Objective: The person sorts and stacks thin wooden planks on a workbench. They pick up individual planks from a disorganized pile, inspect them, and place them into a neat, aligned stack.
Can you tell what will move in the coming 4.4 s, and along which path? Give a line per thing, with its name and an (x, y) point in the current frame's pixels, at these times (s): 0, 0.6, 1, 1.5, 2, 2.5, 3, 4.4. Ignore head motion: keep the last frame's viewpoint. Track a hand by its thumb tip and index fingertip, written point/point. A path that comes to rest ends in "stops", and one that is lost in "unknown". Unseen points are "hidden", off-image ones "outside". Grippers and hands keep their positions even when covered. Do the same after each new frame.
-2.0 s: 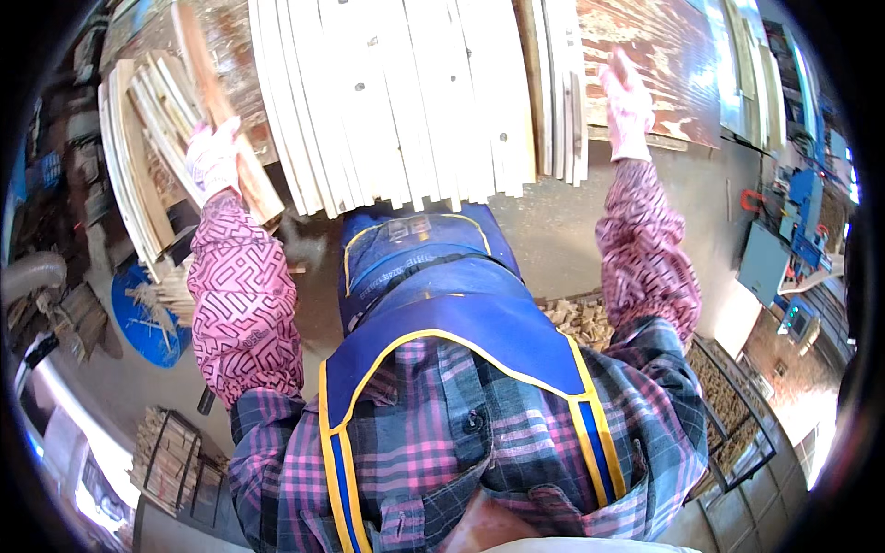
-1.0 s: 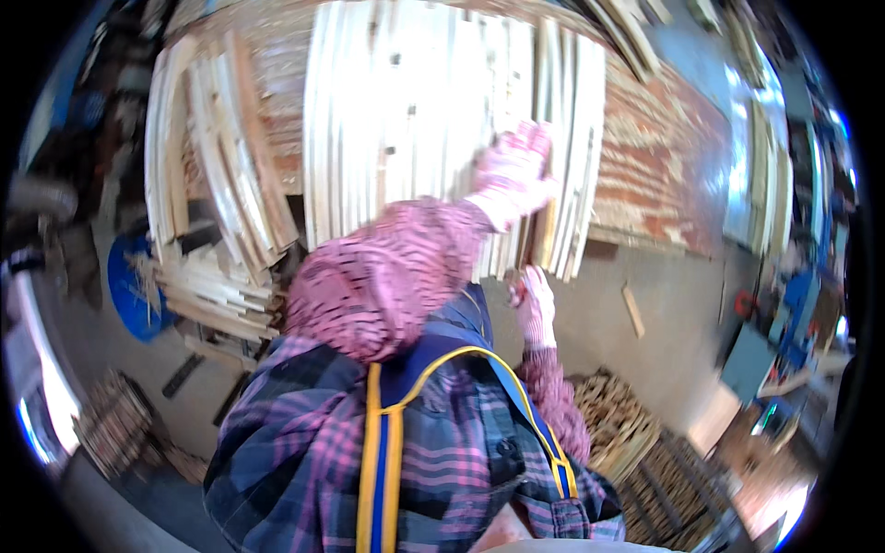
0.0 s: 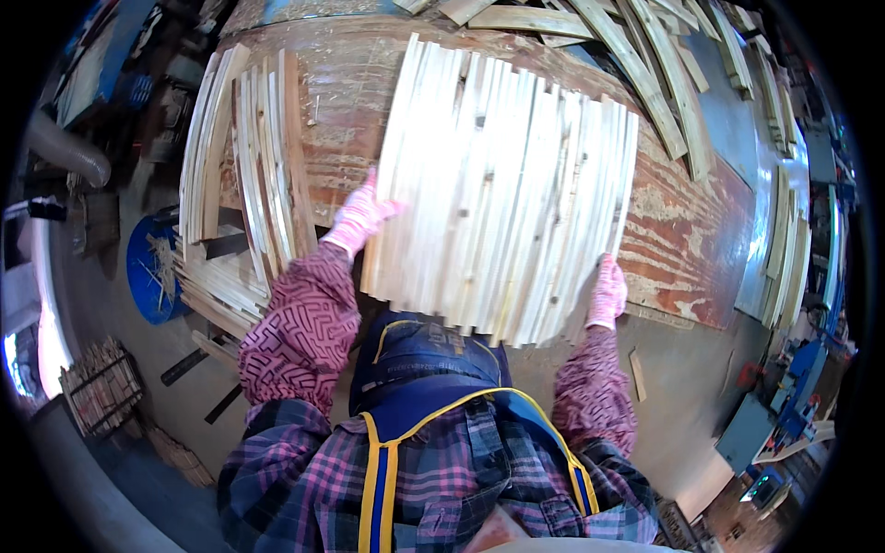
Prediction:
row of pale planks: (505, 194) (617, 259) stops
pale wooden plank: (389, 166) (380, 174) (299, 175) (303, 166) stops
thin pale plank: hidden hidden (524, 218) (550, 208) (488, 184) (504, 181) (504, 181) hidden
brown-streaked plank: hidden hidden hidden hidden (550, 208) (560, 209) (467, 140) (258, 300)
left hand: (402, 205)/(380, 172) (387, 200)/(366, 179) (323, 198)/(299, 154) (573, 240)/(532, 189) (487, 231)/(475, 190) (592, 251)/(545, 205) (423, 253)/(396, 183) (243, 296)/(243, 295)
right hand: (605, 256)/(605, 262) (604, 307)/(589, 304) (503, 318)/(486, 316) (503, 347)/(508, 327) (488, 337)/(485, 330) (528, 364)/(510, 338) (515, 245)/(512, 223) (362, 274)/(378, 256)

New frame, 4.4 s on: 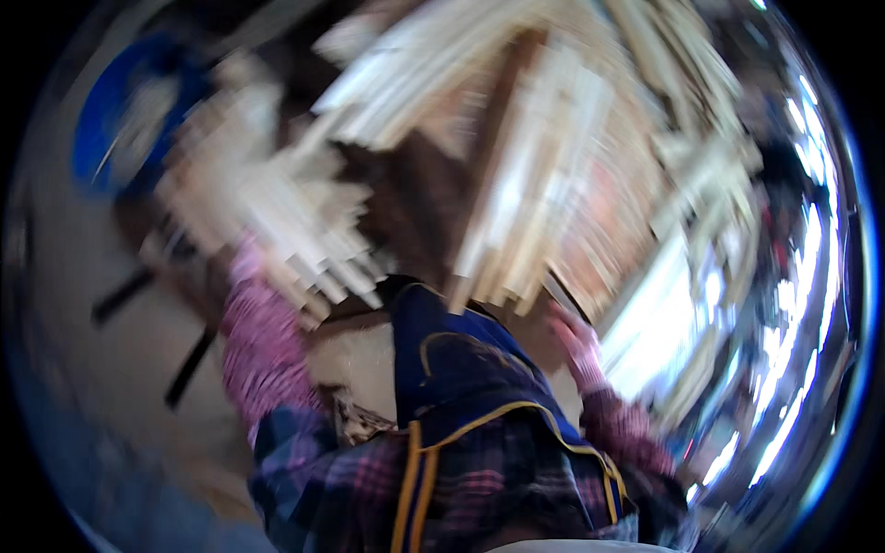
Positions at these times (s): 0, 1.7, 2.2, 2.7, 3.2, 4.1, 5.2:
row of pale planks: (657, 318) (670, 336) (671, 326) stops
pink-edged wooden plank: hidden (690, 186) (558, 137) (582, 151) (655, 197) (568, 173) (609, 181)
pair of tan planks: hidden hidden (671, 108) (669, 132) (644, 210) (594, 196) (653, 215)
left hand: (248, 241)/(240, 235) (640, 241)/(636, 219) (529, 245)/(509, 219) (559, 253)/(551, 244) (637, 260)/(625, 240) (550, 276)/(530, 236) (591, 263)/(575, 209)
right hand: (556, 323)/(556, 307) (657, 310)/(666, 304) (682, 171)/(697, 167) (655, 160)/(646, 150) (629, 236)/(621, 222) (651, 217)/(666, 208) (650, 158)/(675, 146)

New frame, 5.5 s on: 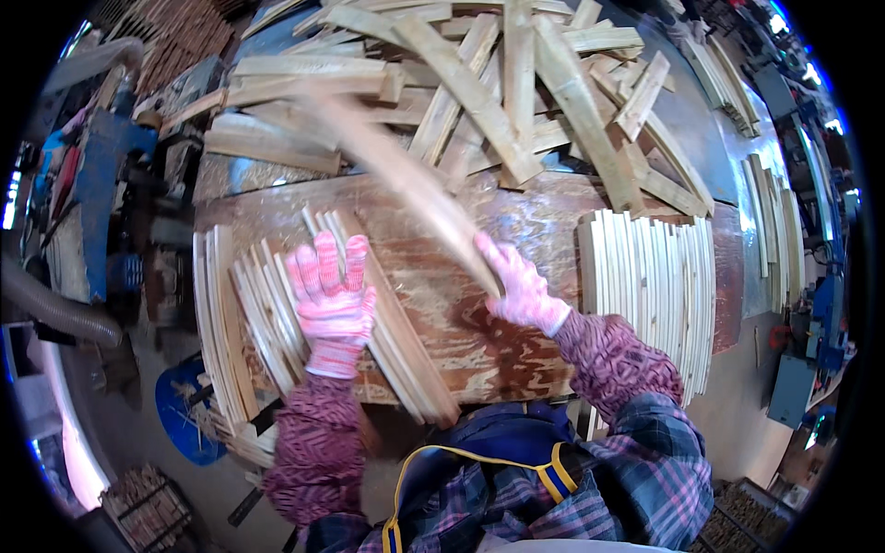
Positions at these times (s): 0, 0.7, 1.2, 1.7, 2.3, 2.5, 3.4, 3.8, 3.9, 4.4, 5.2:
tan wooden plank: (404, 182) (366, 332) (333, 367) (356, 309) (338, 286) (318, 334) (277, 470) (284, 452) hidden hidden hidden
long tan plank: (519, 69) (503, 139) (549, 240) stops
yellowish wooden plank: (470, 100) (470, 100) (436, 151) (621, 40) hidden hidden hidden hidden hidden hidden hidden
pinkish wooden plank: (454, 90) (454, 90) (454, 90) (466, 81) (340, 290) (304, 365) (273, 469) (284, 446) hidden hidden hidden
light tan plank: hidden hidden hidden hidden (521, 196) (521, 196) hidden hidden hidden (505, 199) (399, 317)
left hand: (364, 285)/(352, 239) (379, 376)/(381, 365) (366, 417)/(367, 407) (383, 375)/(378, 359) (357, 327)/(356, 310) (366, 364)/(348, 340) (297, 472)/(285, 471) (280, 457)/(290, 453) (276, 458)/(282, 457) (320, 426)/(284, 417) (414, 326)/(358, 306)
right hand: (490, 294)/(478, 234) (500, 173)/(515, 165) (438, 184)/(447, 148) (427, 117)/(474, 83) (380, 305)/(391, 236) (335, 359)/(334, 309) (320, 495)/(309, 478) (307, 487)/(297, 469) (306, 481)/(291, 464) (466, 279)/(513, 250) (454, 324)/(465, 305)

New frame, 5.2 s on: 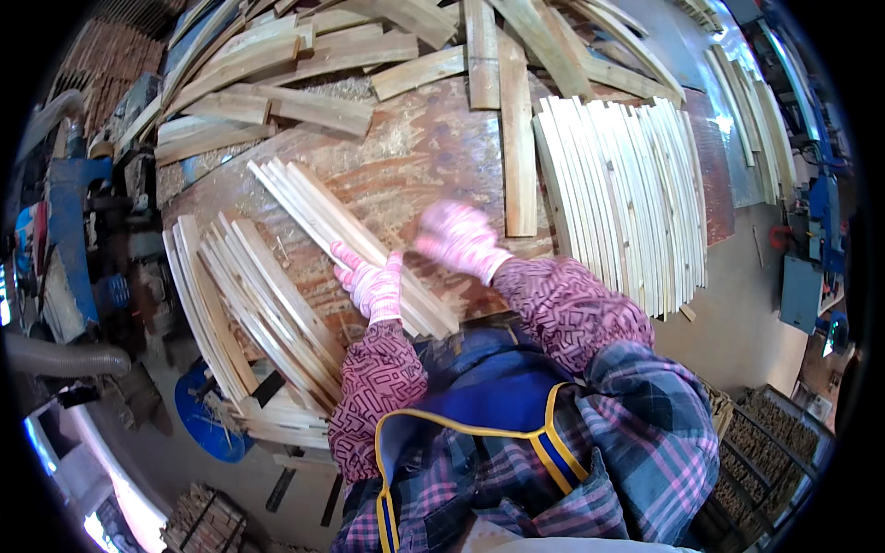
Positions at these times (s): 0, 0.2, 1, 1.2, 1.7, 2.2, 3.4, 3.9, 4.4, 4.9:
long tan plank: (517, 135) (522, 124) (380, 167) (289, 228) (263, 294) (272, 318) stops
light tan plank: (373, 246) (378, 243) (344, 259) (344, 259) (344, 259) hidden hidden hidden hidden hidden
thin pale plank: hidden hidden hidden (294, 113) (262, 97) (330, 213) (292, 196) (292, 196) (292, 196) hidden
knotty pale plank: hidden hidden hidden hidden hidden hidden (258, 118) (258, 118) (279, 101) (320, 226)
brownish wooden plank: hidden hidden hidden hidden hidden hidden (304, 106) (317, 109) (347, 127) (384, 208)
left hand: (392, 252)/(329, 245) (399, 257)/(333, 243) (368, 274)/(310, 268) (321, 249)/(272, 239) (301, 343)/(271, 337) (355, 246)/(295, 245) (364, 247)/(304, 240) (358, 216)/(305, 199) (328, 152)/(309, 140) (336, 334)/(379, 276)
right hand: (433, 241)/(442, 221) (502, 189)/(543, 165) (413, 263)/(400, 243) (356, 315)/(337, 274) (267, 121)/(256, 87) (414, 298)/(397, 261) (363, 165)/(358, 129) (362, 155)/(352, 108) (395, 167)/(387, 171) (432, 293)/(431, 238)

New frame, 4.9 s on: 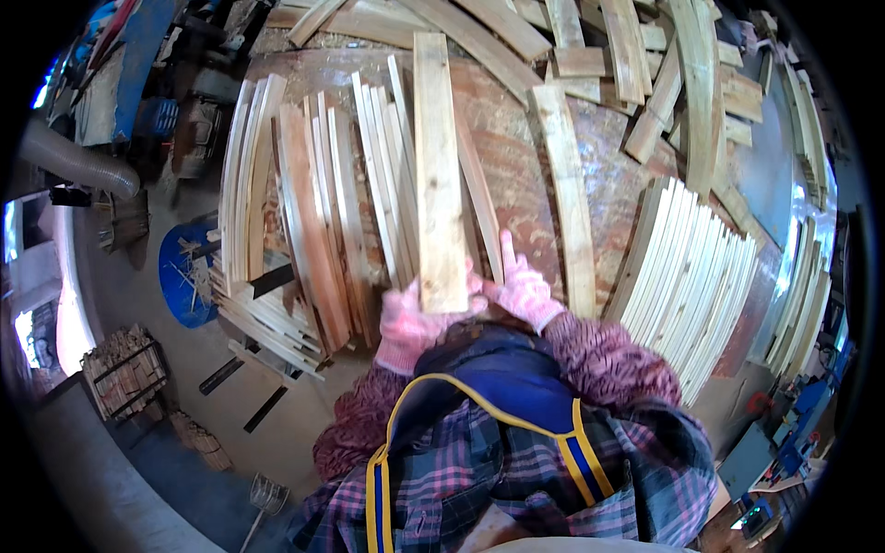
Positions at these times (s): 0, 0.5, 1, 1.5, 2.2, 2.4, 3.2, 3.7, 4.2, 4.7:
curved whitish plank: (570, 200) (570, 200) (570, 221) (486, 209) (335, 200) (340, 184) hidden hidden hidden hidden
knotty pale plank: (438, 173) (364, 204) (368, 201) (359, 194) (359, 194) (359, 194) hidden hidden hidden hidden
brownish wooden plank: (477, 180) (445, 182) (435, 196) (435, 196) (435, 196) hidden hidden hidden hidden hidden
yellow-tan plank: hidden hidden hidden (507, 93) (502, 139) (450, 195) stops
curved tan plank: hidden hidden hidden hidden (445, 29) (445, 29) (476, 173) (468, 112) (293, 194) (288, 184)
reddish-brown plank: hidden hidden hidden (550, 50) (550, 50) (550, 50) (550, 50) (550, 50) (562, 161) (312, 193)
left hand: (397, 283)/(456, 246) (391, 275)/(371, 256) (406, 271)/(380, 260) (413, 264)/(375, 222) (358, 272)/(322, 253) (369, 261)/(329, 231) (390, 219)/(363, 207) (486, 201)/(439, 157) (321, 254)/(281, 221) (335, 242)/(292, 220)
right hand: (481, 280)/(505, 231) (450, 258)/(475, 201) (528, 258)/(563, 221) (506, 263)/(514, 239) (510, 230)/(503, 206) (466, 279)/(469, 248) (506, 224)/(497, 226) (488, 227)/(491, 187) (560, 218)/(540, 200) (337, 288)/(341, 266)

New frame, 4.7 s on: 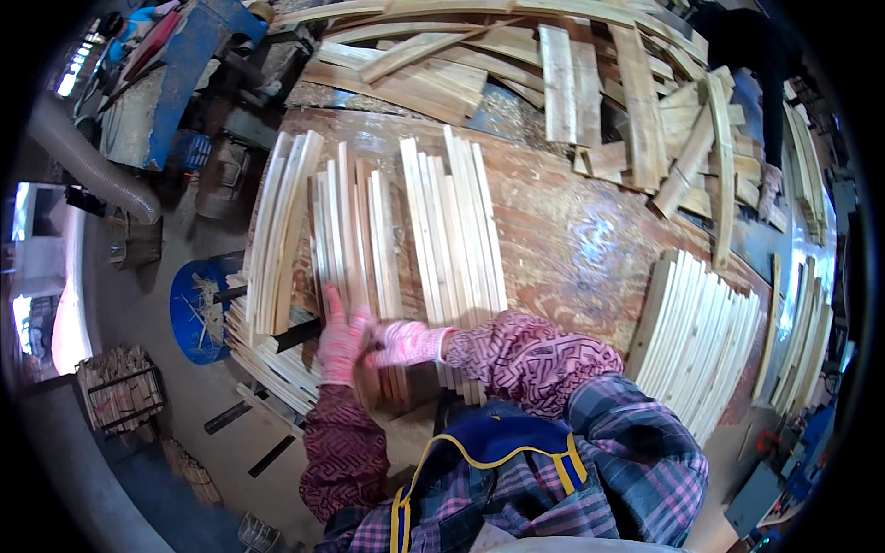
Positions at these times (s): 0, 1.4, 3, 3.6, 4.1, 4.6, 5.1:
pair of curved pale planks: hidden hidden (585, 159) (604, 202) (646, 251) (708, 324) (586, 238)
orange-brown plank: hidden hidden hidden hidden (636, 209) (591, 173) (389, 245)
left hand: (370, 311)/(327, 285) (360, 311)/(318, 284) (427, 242)/(411, 251) (566, 329)/(567, 298) (549, 190)/(557, 144) (502, 240)/(475, 200) (397, 328)/(367, 324)
right hand: (374, 358)/(376, 335) (536, 335)/(530, 353) (605, 226)/(623, 158) (623, 265)/(641, 189) (663, 322)/(678, 266) (730, 323)/(700, 291) (571, 275)/(602, 233)

